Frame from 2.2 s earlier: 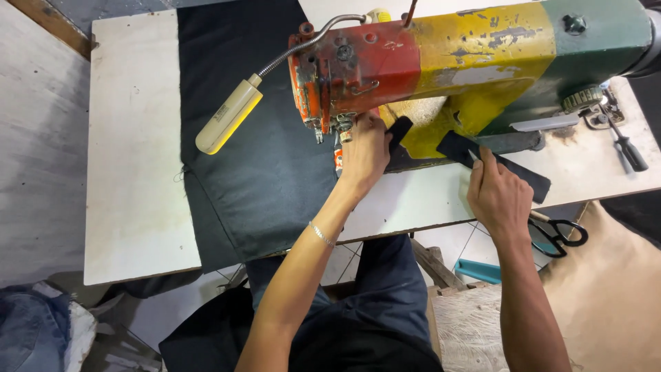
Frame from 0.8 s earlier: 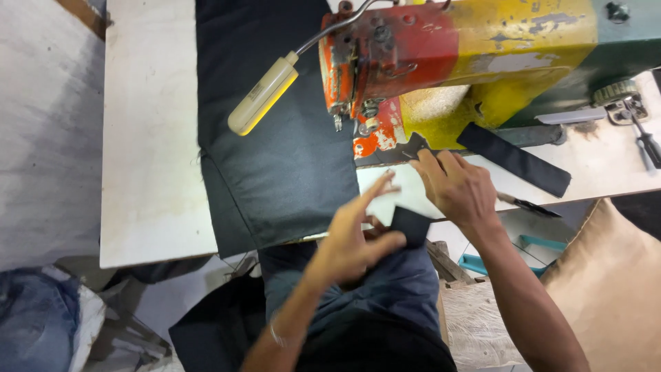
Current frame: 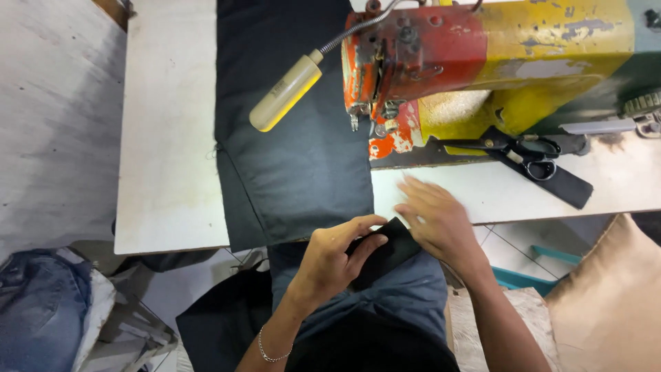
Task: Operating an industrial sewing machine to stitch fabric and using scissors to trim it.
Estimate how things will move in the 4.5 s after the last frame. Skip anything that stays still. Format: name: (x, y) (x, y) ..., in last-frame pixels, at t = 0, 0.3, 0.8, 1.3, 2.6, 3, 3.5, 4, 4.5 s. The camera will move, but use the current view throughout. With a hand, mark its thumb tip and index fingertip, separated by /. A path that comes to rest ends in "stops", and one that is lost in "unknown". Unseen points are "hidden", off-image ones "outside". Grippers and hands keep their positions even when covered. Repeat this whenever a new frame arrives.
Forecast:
large black fabric panel: (292, 134) (292, 134) (292, 134) (292, 134) (279, 124) (280, 124) stops
black fabric strip with curved end: (384, 251) (368, 220) (366, 169) (349, 185) stops
left hand: (380, 236)/(387, 221) (365, 209)/(359, 198) (313, 159)/(301, 118) (330, 133)/(341, 130) (341, 185)/(349, 148) (345, 189)/(343, 152) (323, 183)/(320, 142) (316, 177)/(310, 150) (347, 187)/(347, 151)
right hand: (394, 206)/(397, 196) (389, 207)/(393, 203) (412, 178)/(410, 176) (357, 245)/(354, 242) (364, 136)/(364, 121) (351, 187)/(354, 155) (354, 191)/(357, 151) (353, 191)/(357, 153) (385, 229)/(393, 234)

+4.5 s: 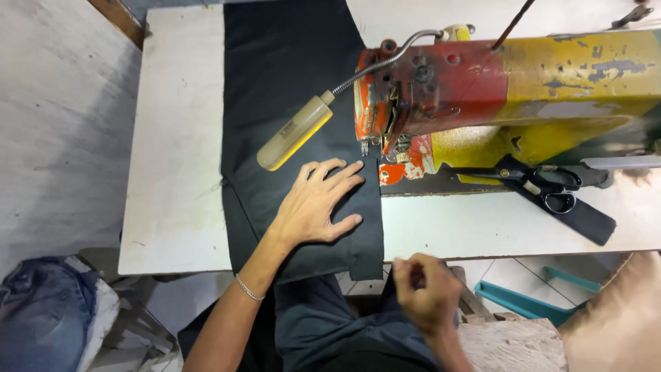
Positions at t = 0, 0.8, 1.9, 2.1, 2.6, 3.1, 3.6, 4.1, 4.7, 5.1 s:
large black fabric panel: (297, 153) (298, 164) (297, 158) (297, 156) (299, 152) (294, 139) (293, 139) (294, 138) (294, 157) (297, 160)
black fabric strip with curved end: (366, 217) (366, 220) (365, 221) (367, 218) (367, 213) (362, 201) (363, 201) (364, 199) (366, 213) (359, 203)
left hand: (360, 219)/(361, 181) (361, 221)/(366, 183) (360, 219)/(364, 182) (359, 218)/(365, 180) (361, 218)/(368, 177) (356, 201)/(360, 161) (355, 202)/(372, 169) (355, 201)/(370, 172) (370, 280)/(373, 215) (334, 244)/(334, 242)
right hand: (398, 262)/(407, 267) (377, 278)/(381, 276) (379, 195)/(382, 174) (378, 189)/(385, 168) (366, 213)/(375, 173) (562, 158)/(591, 150) (543, 168)/(600, 151) (556, 166)/(581, 167) (512, 197)/(509, 193) (392, 193)/(393, 190)

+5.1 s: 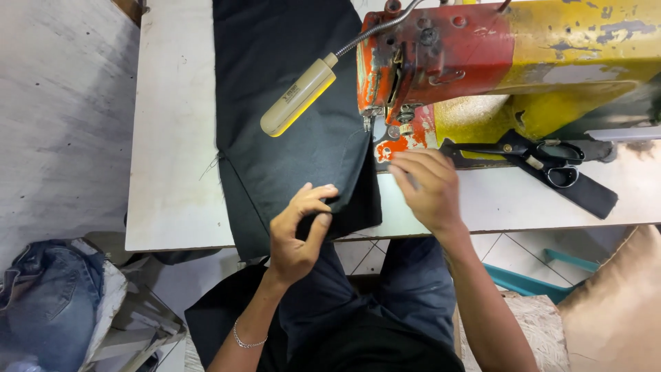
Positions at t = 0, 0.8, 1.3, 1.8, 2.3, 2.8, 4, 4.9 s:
large black fabric panel: (293, 132) (290, 133) (292, 134) (291, 131) (292, 124) (289, 109) (289, 78) (289, 76)
black fabric strip with curved end: (355, 174) (359, 185) (363, 184) (362, 181) (364, 183) (361, 175) (358, 138) (356, 137)
left hand: (331, 214)/(331, 213) (361, 193)/(354, 168) (367, 203)/(359, 165) (367, 207)/(359, 166) (366, 214)/(357, 167) (361, 201)/(355, 156) (350, 157)/(347, 139) (350, 164)/(347, 142)
right hand: (389, 166)/(390, 163) (366, 243)/(373, 215) (368, 248)/(381, 226) (368, 249)/(379, 231) (369, 265)/(383, 221) (361, 240)/(372, 216) (365, 197)/(368, 163) (358, 204)/(365, 175)

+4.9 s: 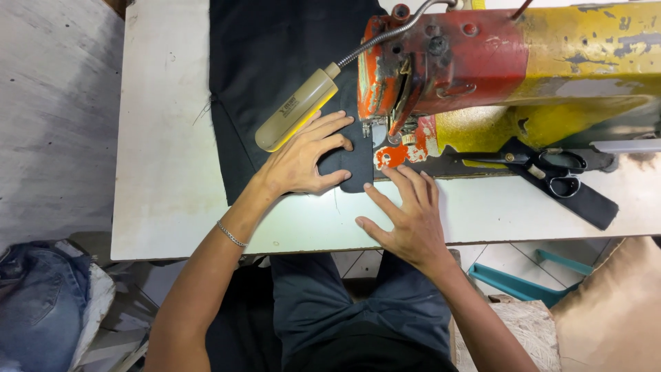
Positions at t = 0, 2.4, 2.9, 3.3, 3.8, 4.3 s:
large black fabric panel: (287, 81) (294, 54) (273, 42) (266, 68) (264, 87) (264, 117)
black fabric strip with curved end: (357, 147) (358, 87) (326, 90) (307, 129) (309, 178) (326, 216)
black tailor's scissors: (531, 164) (531, 164) (539, 158) (451, 169) (447, 185) (475, 217)
left hand: (351, 175)/(348, 152) (367, 105)/(364, 98) (313, 97)/(318, 87) (288, 128)/(291, 127) (303, 179)/(303, 173) (358, 157)/(342, 126)

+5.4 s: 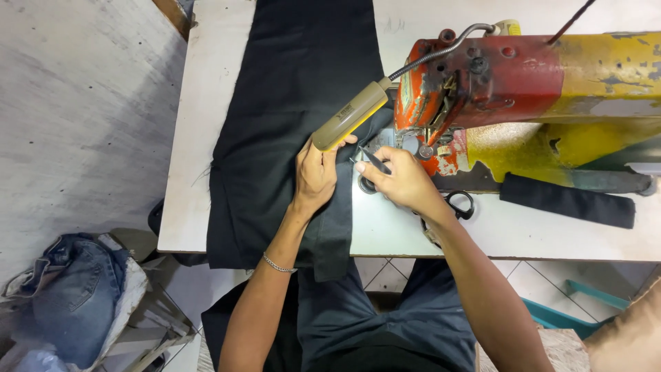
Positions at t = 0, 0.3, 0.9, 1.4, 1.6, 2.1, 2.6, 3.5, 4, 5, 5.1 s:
large black fabric panel: (294, 124) (292, 126) (296, 125) (298, 127) (299, 128) (299, 131) (301, 125) (295, 123) (309, 124) (328, 129) (326, 125)
black fabric strip with curved end: (335, 222) (334, 222) (336, 223) (340, 224) (341, 226) (337, 231) (336, 224) (358, 209) (391, 236) (408, 211) (408, 209)
black tailor's scissors: (423, 198) (424, 193) (435, 203) (430, 198) (461, 212) (552, 199) (561, 189) (564, 181) stops
left hand: (332, 137)/(344, 142) (330, 138)/(345, 146) (337, 140)/(347, 151) (345, 147)/(352, 157) (346, 147)/(354, 157) (395, 200)/(391, 200) (319, 137)/(331, 128) (348, 180)/(357, 163) (383, 219)/(375, 169) (392, 169)/(395, 160) (386, 180)/(394, 162)
right hand: (361, 170)/(369, 174) (358, 160)/(362, 179) (372, 173)/(376, 190) (355, 174)/(361, 185) (379, 185)/(383, 197) (481, 203)/(473, 198) (486, 172)/(482, 162) (393, 268)/(393, 272) (370, 198)/(372, 193) (395, 183)/(421, 165) (394, 185)/(416, 175)

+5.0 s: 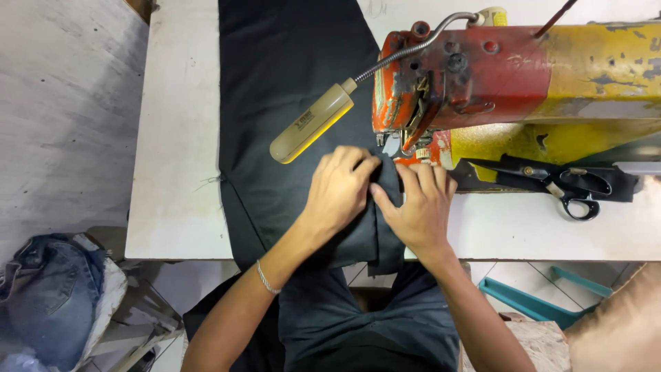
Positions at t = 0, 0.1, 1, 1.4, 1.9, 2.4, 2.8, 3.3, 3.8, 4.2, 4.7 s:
large black fabric panel: (299, 129) (298, 125) (295, 132) (300, 126) (299, 124) (300, 120) (298, 122) (297, 123) (295, 122) (296, 141) (289, 143)
black fabric strip with curved end: (386, 217) (386, 214) (392, 231) (395, 211) (392, 208) (392, 208) (390, 207) (389, 206) (387, 203) (386, 214) (397, 211)
left hand: (369, 172)/(372, 162) (363, 183)/(371, 165) (376, 218)/(375, 170) (377, 196)/(378, 157) (374, 193)/(379, 163) (374, 197)/(378, 167) (372, 198)/(376, 165) (371, 197)/(375, 164) (368, 197)/(374, 167) (365, 230)/(374, 202) (372, 212)/(380, 209)
right hand: (373, 187)/(400, 167) (371, 189)/(394, 179) (384, 190)/(383, 180) (391, 170)/(389, 153) (390, 173)/(385, 149) (388, 175)/(386, 150) (387, 173)/(384, 148) (388, 173)/(382, 147) (390, 172)/(383, 147) (400, 190)/(370, 184) (373, 213)/(367, 189)

